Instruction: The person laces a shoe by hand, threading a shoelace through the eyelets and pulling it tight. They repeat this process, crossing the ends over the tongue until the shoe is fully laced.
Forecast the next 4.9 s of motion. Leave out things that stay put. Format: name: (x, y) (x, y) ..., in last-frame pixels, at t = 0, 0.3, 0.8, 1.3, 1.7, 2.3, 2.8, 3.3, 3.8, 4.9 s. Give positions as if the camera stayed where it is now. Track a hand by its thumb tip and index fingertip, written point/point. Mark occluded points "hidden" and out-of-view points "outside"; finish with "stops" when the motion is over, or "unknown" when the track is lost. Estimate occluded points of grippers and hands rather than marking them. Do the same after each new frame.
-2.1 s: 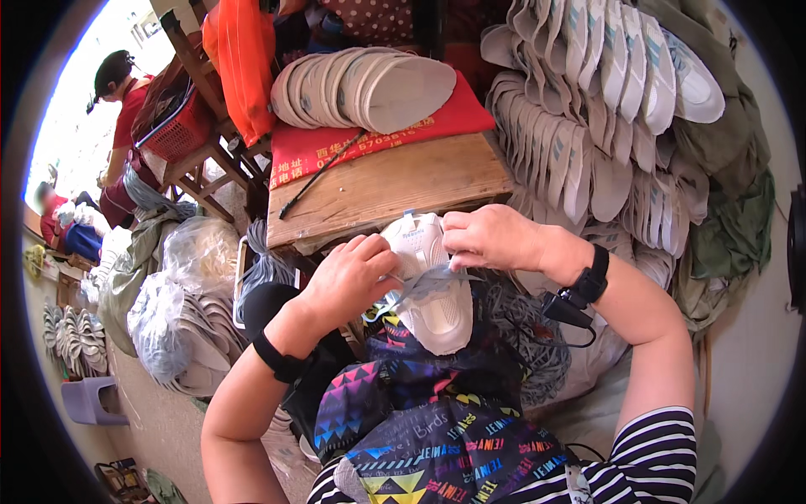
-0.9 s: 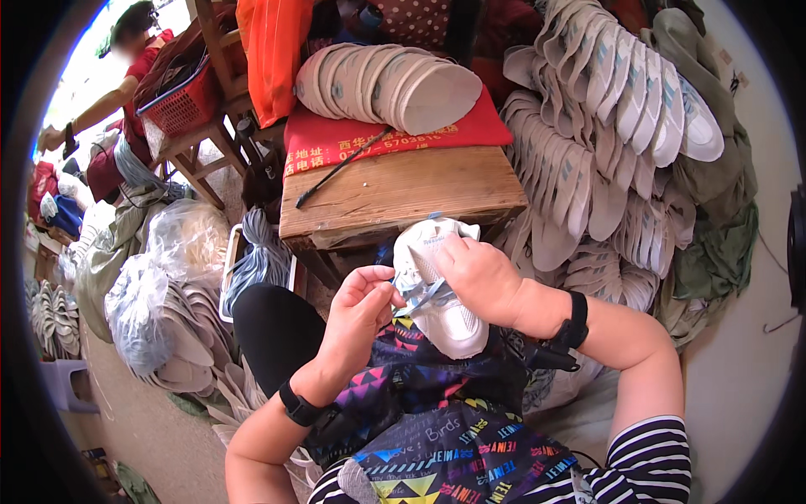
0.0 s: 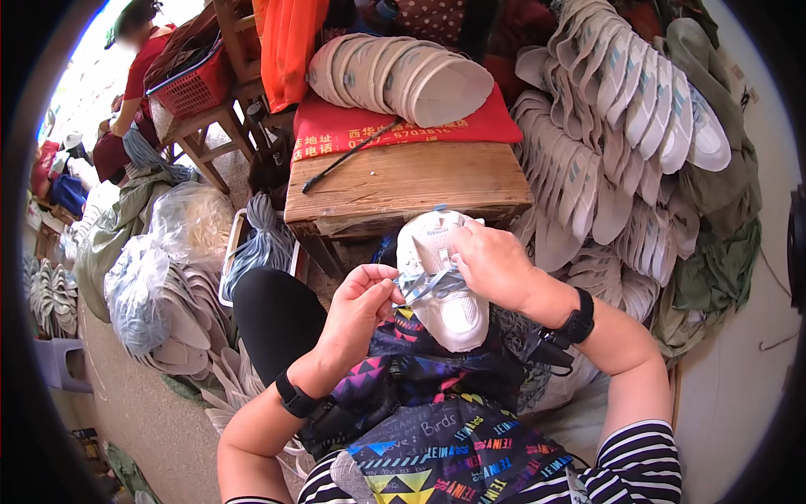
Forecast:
white sneaker upper: (442, 282) (442, 282) (444, 284) (446, 286) (446, 284) (459, 283) (452, 281) (450, 281) (448, 280) (457, 279)
light blue shoelace: (431, 285) (432, 283) (430, 283) (436, 280) (428, 279) (460, 274) (451, 271) (449, 272) (451, 274) (462, 271)
left hand: (389, 281)/(396, 275) (389, 281)/(395, 275) (402, 285)/(408, 278) (404, 276)/(404, 271) (412, 269)/(410, 266) (423, 258)/(422, 256) (424, 256)/(422, 256) (430, 256)/(429, 253) (409, 285)/(401, 274) (419, 281)/(417, 267)
right hand: (456, 258)/(460, 249) (457, 255)/(462, 250) (443, 253)/(443, 241) (414, 214)/(414, 204) (428, 254)/(424, 236) (444, 198)/(448, 183) (470, 270)/(474, 261) (466, 259)/(473, 257) (523, 215)/(528, 214) (721, 194)/(710, 208)

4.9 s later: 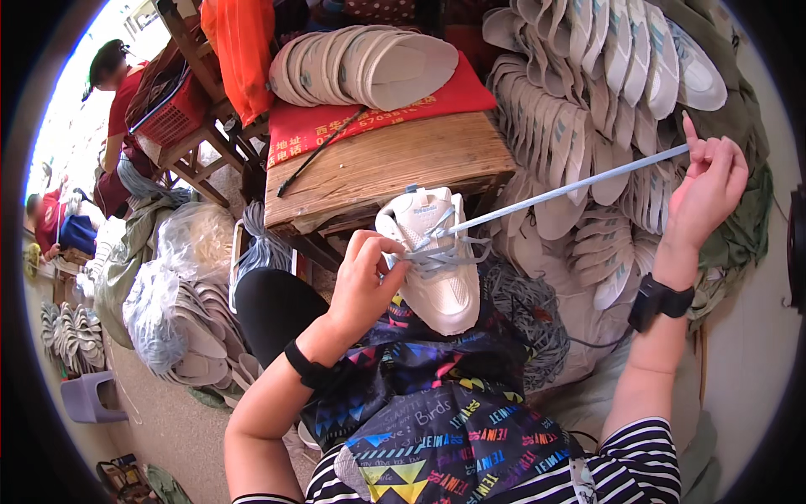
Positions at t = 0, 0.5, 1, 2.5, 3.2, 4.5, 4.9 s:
left hand: (403, 266)/(398, 252) (399, 271)/(398, 258) (427, 237)/(417, 228) (400, 266)/(407, 252) (427, 273)/(440, 267) (410, 264)/(399, 270) (413, 244)/(403, 235)
right hand: (725, 138)/(715, 156) (736, 141)/(722, 143) (465, 264)/(474, 250) (450, 234)/(452, 222) (447, 236)/(450, 223) (476, 205)/(472, 202) (468, 254)/(465, 249)

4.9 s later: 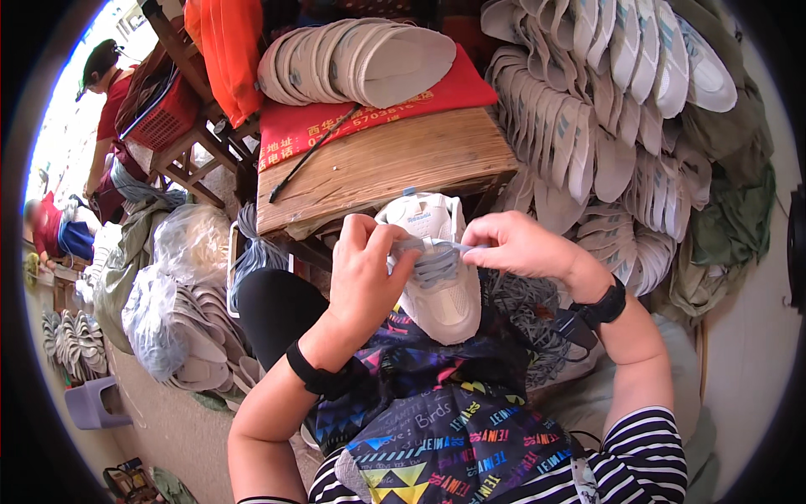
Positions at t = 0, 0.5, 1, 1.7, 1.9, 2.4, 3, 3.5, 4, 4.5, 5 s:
left hand: (410, 250)/(399, 242) (377, 239)/(382, 260) (394, 241)/(386, 240) (356, 232)/(352, 221) (409, 263)/(406, 255) (393, 246)/(395, 232) (412, 266)/(407, 262) (394, 258)/(377, 251) (348, 266)/(358, 253) (250, 240)/(255, 220) (176, 275)/(173, 261)
right hand: (467, 259)/(464, 253) (447, 235)/(453, 218) (442, 252)/(441, 253) (444, 223)/(453, 230) (451, 218)/(456, 223) (441, 244)/(443, 216) (442, 237)/(451, 231) (474, 225)/(481, 235) (481, 231)/(480, 237) (558, 188)/(548, 187) (637, 218)/(633, 207)

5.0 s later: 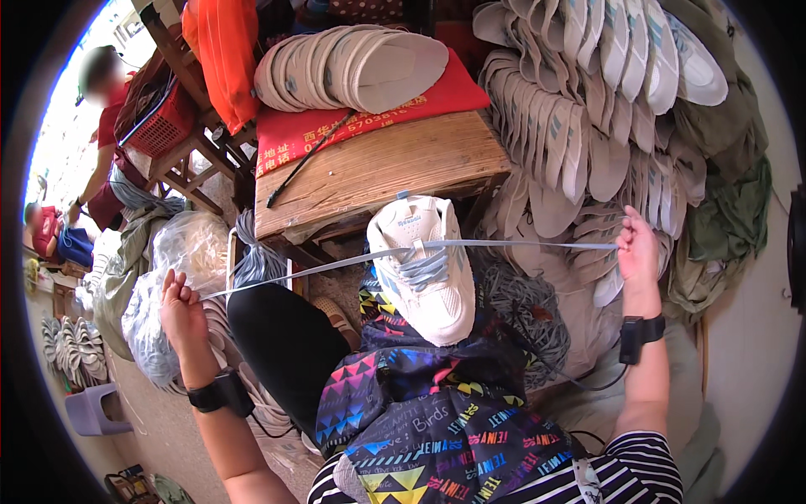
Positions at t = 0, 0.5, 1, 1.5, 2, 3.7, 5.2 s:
left hand: (176, 279)/(173, 266) (366, 245)/(370, 241) (386, 266)/(383, 274) (389, 260)/(394, 241) (389, 258)/(382, 256) (196, 228)/(206, 231) (381, 263)/(389, 280)
right hand: (632, 217)/(628, 206) (460, 238)/(459, 238) (457, 242)/(461, 233) (452, 229)/(447, 222) (456, 241)/(450, 230) (590, 111)/(582, 105) (452, 232)/(449, 217)

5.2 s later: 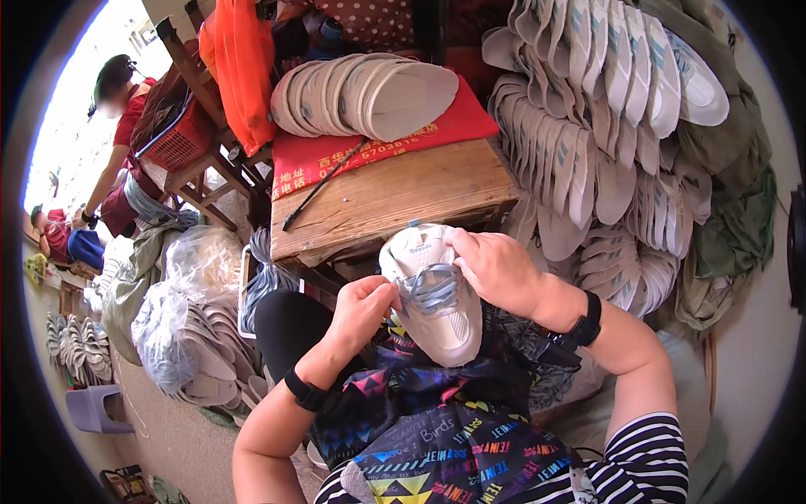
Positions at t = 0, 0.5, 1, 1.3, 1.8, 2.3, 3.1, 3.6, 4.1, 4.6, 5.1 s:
left hand: (392, 287)/(399, 304) (394, 288)/(397, 305) (396, 286)/(385, 290) (389, 280)/(379, 260) (407, 270)/(403, 266) (389, 209)/(402, 208) (325, 268)/(331, 253) (376, 274)/(376, 277) (386, 283)/(382, 285) (393, 277)/(386, 263) (398, 274)/(392, 269)
right hand: (460, 259)/(457, 245) (466, 260)/(456, 242) (464, 260)/(459, 249) (449, 264)/(455, 258) (425, 223)/(426, 227) (422, 203)/(409, 206) (482, 227)/(476, 242) (472, 258)/(479, 263) (462, 255)/(466, 258) (468, 257)/(456, 237) (451, 263)/(457, 253)

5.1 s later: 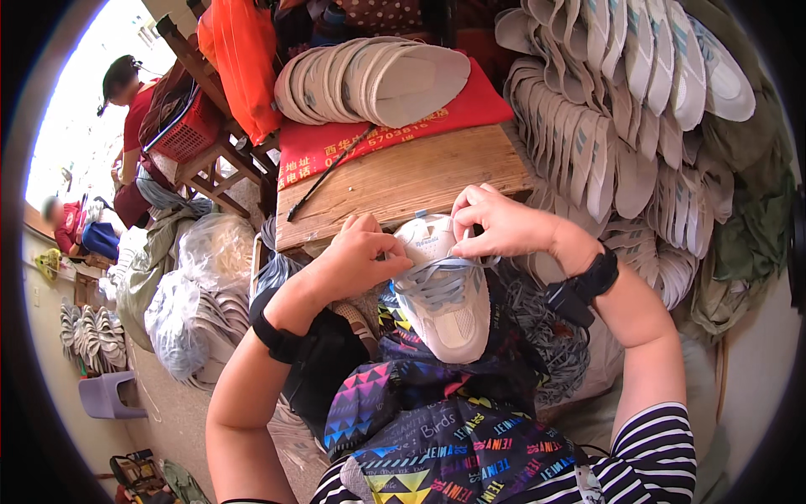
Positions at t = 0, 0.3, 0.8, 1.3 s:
light blue shoelace: (437, 280) (438, 279) (447, 277) (459, 279)
left hand: (403, 266)/(397, 261) (421, 241)/(416, 243) (375, 300)/(373, 298) (405, 338)/(406, 319)
right hand: (459, 256)/(466, 245) (438, 227)/(446, 226) (470, 248)/(471, 219) (473, 254)/(477, 221)

